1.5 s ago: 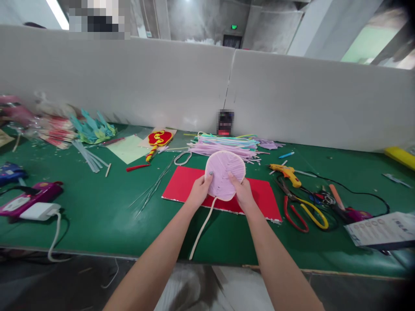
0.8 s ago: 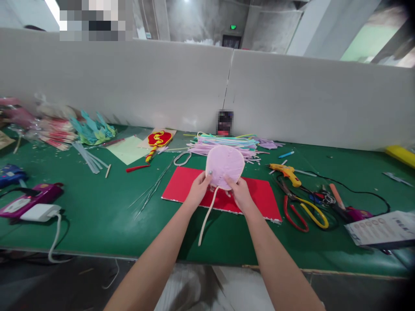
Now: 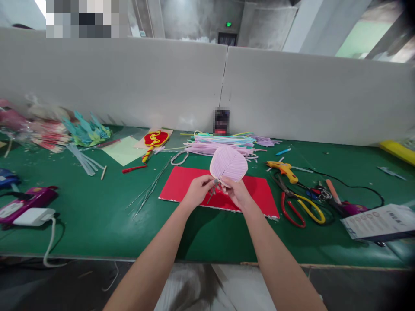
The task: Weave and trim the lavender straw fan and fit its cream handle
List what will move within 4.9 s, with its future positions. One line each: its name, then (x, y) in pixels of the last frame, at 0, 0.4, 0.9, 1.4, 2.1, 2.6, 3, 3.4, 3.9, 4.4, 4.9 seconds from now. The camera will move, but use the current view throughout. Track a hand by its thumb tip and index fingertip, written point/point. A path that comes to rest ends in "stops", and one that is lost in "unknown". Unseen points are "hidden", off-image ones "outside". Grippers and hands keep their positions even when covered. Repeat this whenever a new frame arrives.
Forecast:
lavender woven fan with cream handle: (228, 165) (228, 165) (231, 165) (237, 164) (244, 161) (239, 161) (240, 161) (236, 161) (241, 161) (247, 162) (244, 160)
left hand: (217, 181)/(217, 186) (214, 180)/(219, 181) (216, 180)/(221, 178) (220, 179)/(225, 179) (223, 177)/(223, 179) (215, 173)/(219, 174) (217, 172)/(217, 172) (216, 175)/(217, 175) (223, 177)/(225, 175) (226, 179)/(230, 179) (220, 174)/(222, 178)
right hand: (221, 178)/(222, 180) (222, 178)/(222, 179) (222, 175)/(222, 174) (223, 173)/(223, 170) (226, 171)/(233, 161) (223, 172)/(227, 162) (225, 171)/(230, 161) (225, 172)/(227, 166) (231, 169)/(230, 169) (231, 170)/(235, 164) (227, 171)/(232, 162)

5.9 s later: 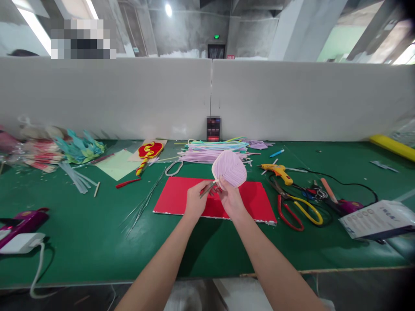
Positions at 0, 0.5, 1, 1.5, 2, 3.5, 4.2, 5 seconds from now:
lavender woven fan with cream handle: (229, 170) (237, 169) (236, 167) (226, 169) (231, 172) (226, 170) (245, 167) (230, 169)
left hand: (212, 186)/(216, 186) (218, 189)/(221, 187) (211, 186)/(214, 190) (202, 185)/(203, 190) (214, 188)/(219, 190) (207, 185)/(208, 190) (220, 187)/(223, 192) (204, 183)/(207, 189)
right hand: (220, 179)/(221, 178) (221, 177)/(221, 177) (220, 178)/(225, 169) (215, 181)/(218, 172) (221, 178)/(219, 183) (218, 179)/(218, 179) (226, 176)/(227, 173) (220, 178)/(221, 172)

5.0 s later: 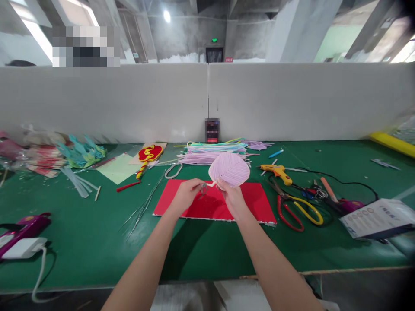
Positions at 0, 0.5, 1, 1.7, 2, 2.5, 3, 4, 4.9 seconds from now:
lavender woven fan with cream handle: (229, 170) (240, 170) (237, 166) (230, 171) (237, 172) (236, 167) (233, 170) (237, 166) (238, 173)
left hand: (203, 185)/(206, 190) (220, 189)/(225, 195) (212, 192)/(216, 194) (213, 190)/(217, 195) (218, 189)/(221, 198) (213, 190)/(216, 193) (207, 187)/(210, 190) (212, 191)/(215, 193) (217, 190)/(222, 193)

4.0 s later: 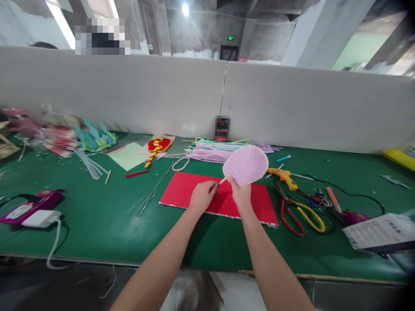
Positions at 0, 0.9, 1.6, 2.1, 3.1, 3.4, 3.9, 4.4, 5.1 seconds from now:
lavender woven fan with cream handle: (245, 165) (245, 172) (243, 166) (240, 171) (248, 166) (244, 167) (241, 168) (242, 172) (252, 166)

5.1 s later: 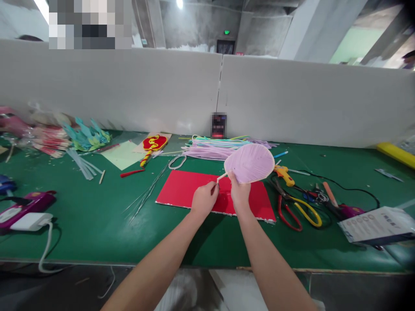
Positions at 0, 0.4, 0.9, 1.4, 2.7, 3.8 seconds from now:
lavender woven fan with cream handle: (249, 163) (244, 164) (240, 166) (244, 169) (242, 165) (246, 172)
left hand: (217, 186)/(219, 189) (211, 181)/(214, 186) (212, 180)/(212, 188) (220, 182)/(223, 187) (209, 177)/(210, 185) (219, 185)/(222, 190)

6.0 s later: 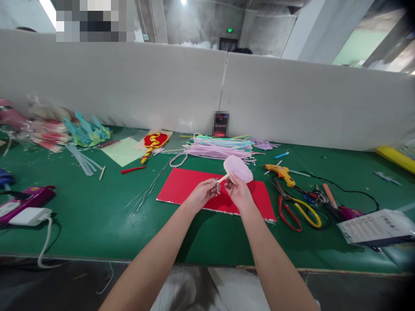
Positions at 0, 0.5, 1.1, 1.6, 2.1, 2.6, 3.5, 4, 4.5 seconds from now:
lavender woven fan with cream handle: (238, 169) (245, 171) (254, 164) (250, 164) (251, 164) (250, 164) (245, 171) (249, 169) (253, 164)
left hand: (219, 181)/(217, 185) (221, 180)/(223, 184) (216, 182)/(218, 188) (211, 178)/(212, 182) (212, 177)/(213, 179) (215, 179)/(213, 185) (219, 179)/(221, 184) (218, 178)/(219, 186) (211, 177)/(213, 180)
right hand: (230, 174)/(232, 173) (235, 173)/(235, 173) (234, 171)/(236, 167) (232, 171)/(235, 166) (234, 171)/(236, 166) (235, 171)/(236, 169) (236, 172)/(236, 174) (236, 172)/(236, 170) (232, 172)/(235, 165)

